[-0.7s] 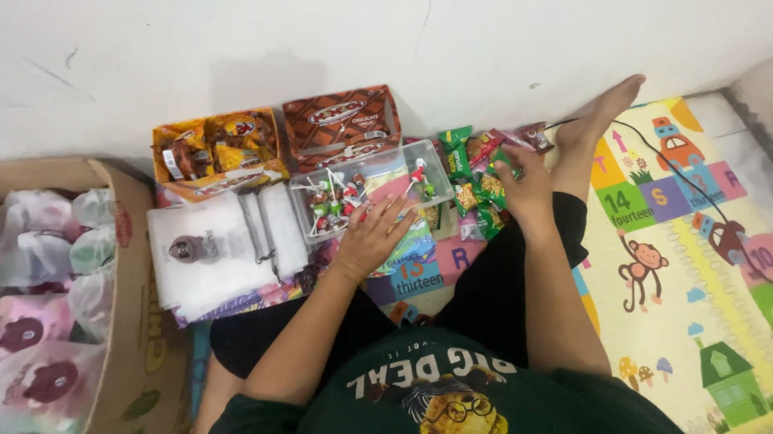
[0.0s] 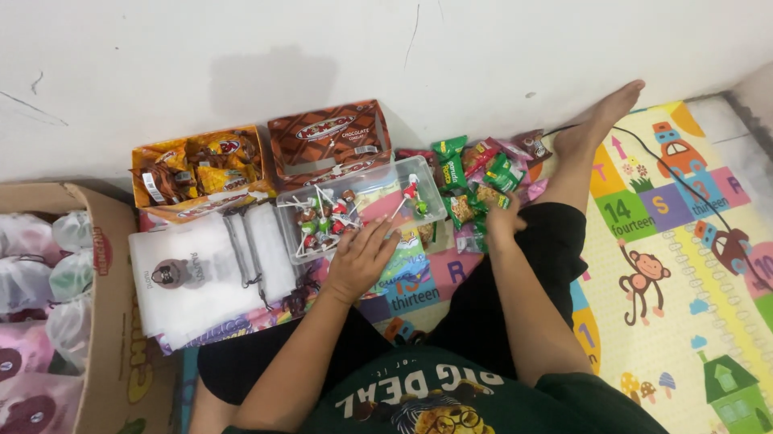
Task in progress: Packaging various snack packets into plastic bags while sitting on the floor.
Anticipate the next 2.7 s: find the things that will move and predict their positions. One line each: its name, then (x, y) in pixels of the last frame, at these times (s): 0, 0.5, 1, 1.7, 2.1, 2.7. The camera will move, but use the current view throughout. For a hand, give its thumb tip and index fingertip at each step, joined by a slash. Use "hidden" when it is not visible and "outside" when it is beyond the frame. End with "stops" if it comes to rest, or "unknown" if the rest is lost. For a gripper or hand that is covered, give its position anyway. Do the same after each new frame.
green Garuda Rosta snack packet: (490, 195) (498, 182) (408, 211) (397, 220) (396, 177) (377, 190)
left hand: (387, 240)/(398, 233) (385, 241)/(398, 234) (404, 244)/(386, 209) (387, 251)/(363, 213) (381, 253)/(385, 233) (377, 257)/(383, 233)
right hand: (488, 196)/(507, 191) (507, 186)/(512, 180) (411, 235)/(455, 176) (403, 238)/(412, 214) (400, 193)/(421, 158) (387, 187)/(404, 143)

